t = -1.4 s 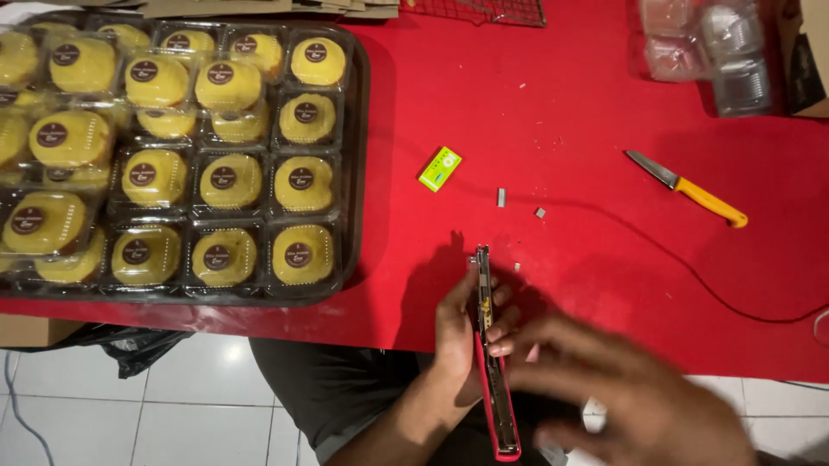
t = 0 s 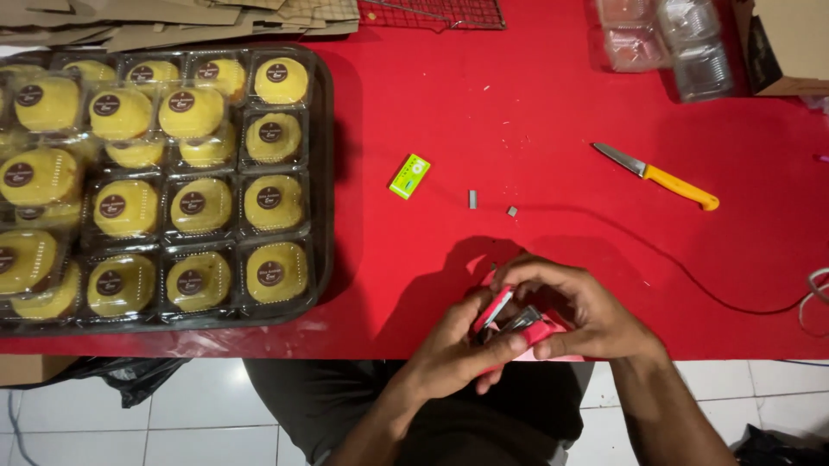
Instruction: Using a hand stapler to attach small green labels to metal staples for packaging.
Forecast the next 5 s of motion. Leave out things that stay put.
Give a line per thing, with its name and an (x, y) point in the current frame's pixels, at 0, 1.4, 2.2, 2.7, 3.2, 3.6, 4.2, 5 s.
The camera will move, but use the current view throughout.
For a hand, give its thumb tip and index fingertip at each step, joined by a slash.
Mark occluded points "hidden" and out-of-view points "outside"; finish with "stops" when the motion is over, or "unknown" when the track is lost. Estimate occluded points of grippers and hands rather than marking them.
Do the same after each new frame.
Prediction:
pink hand stapler: (516, 330) hidden (608, 264) stops
small green staple box: (409, 176) (434, 201) (437, 204) (450, 245) (457, 259) (460, 267) (452, 272) (448, 268)
long strip of staples: (473, 199) (473, 199) hidden hidden hidden hidden hidden (502, 275)
left hand: (526, 336)/(530, 309) (444, 224)/(420, 164) (452, 208)/(439, 205) (463, 237)/(461, 230) (470, 248)/(470, 238) (473, 265)/(469, 245) (474, 266)/(463, 253) (470, 260)/(454, 251)
right hand: (533, 353)/(499, 287) (526, 228)/(524, 201) (496, 222)/(483, 206) (484, 238)/(475, 240) (480, 265)/(475, 251) (487, 260)/(477, 256) (485, 284)/(476, 270) (510, 280)/(503, 271)

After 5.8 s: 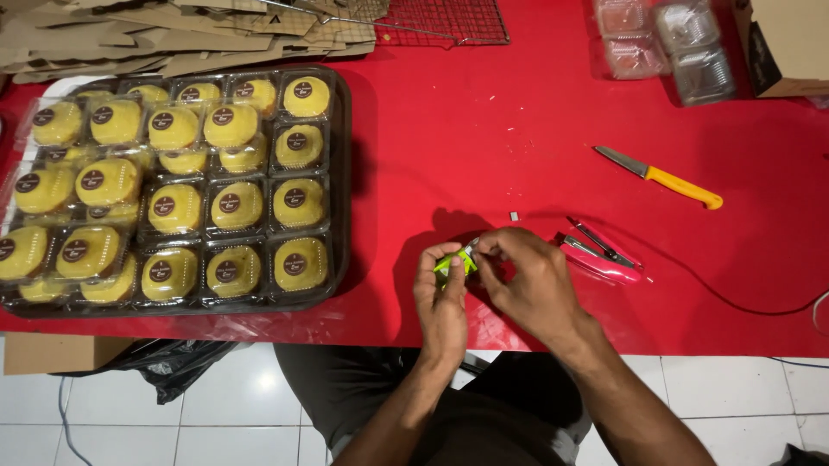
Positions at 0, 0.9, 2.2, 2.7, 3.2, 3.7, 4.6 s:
right hand: (477, 261)/(476, 248) (471, 275)/(476, 255) (479, 268)/(475, 252) (506, 275)/(500, 254) (477, 274)/(471, 259) (480, 266)/(473, 248) (513, 225)/(511, 211)

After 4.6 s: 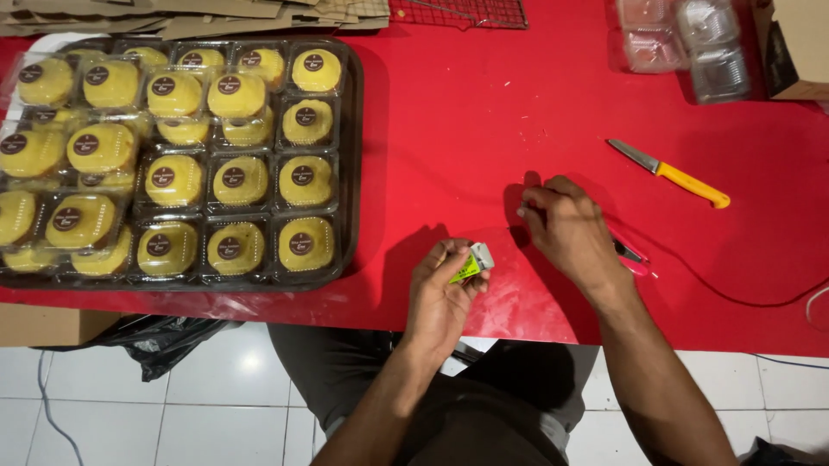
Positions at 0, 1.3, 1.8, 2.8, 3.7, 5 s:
right hand: (525, 215)/(524, 201) (494, 263)/(493, 254) (490, 260)/(488, 256) (484, 253)/(487, 237) (483, 249)/(470, 240) (479, 270)/(479, 264)

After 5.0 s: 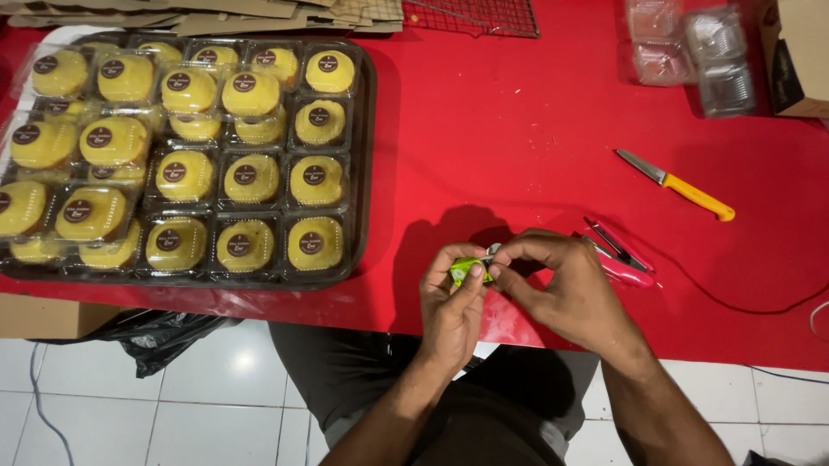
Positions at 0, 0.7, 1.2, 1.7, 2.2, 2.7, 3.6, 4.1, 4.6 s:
left hand: (478, 264)/(477, 252) (487, 266)/(486, 253) (496, 268)/(490, 254) (486, 263)/(485, 255) (470, 254)/(470, 244) (471, 251)/(472, 243) (477, 254)/(485, 243) (477, 259)/(486, 240) (469, 261)/(468, 244)
right hand: (491, 273)/(491, 267) (497, 273)/(505, 265) (491, 279)/(506, 269) (485, 292)/(487, 255) (477, 272)/(473, 256) (481, 278)/(488, 252) (494, 275)/(485, 261) (497, 270)/(496, 266) (535, 275)/(534, 276)

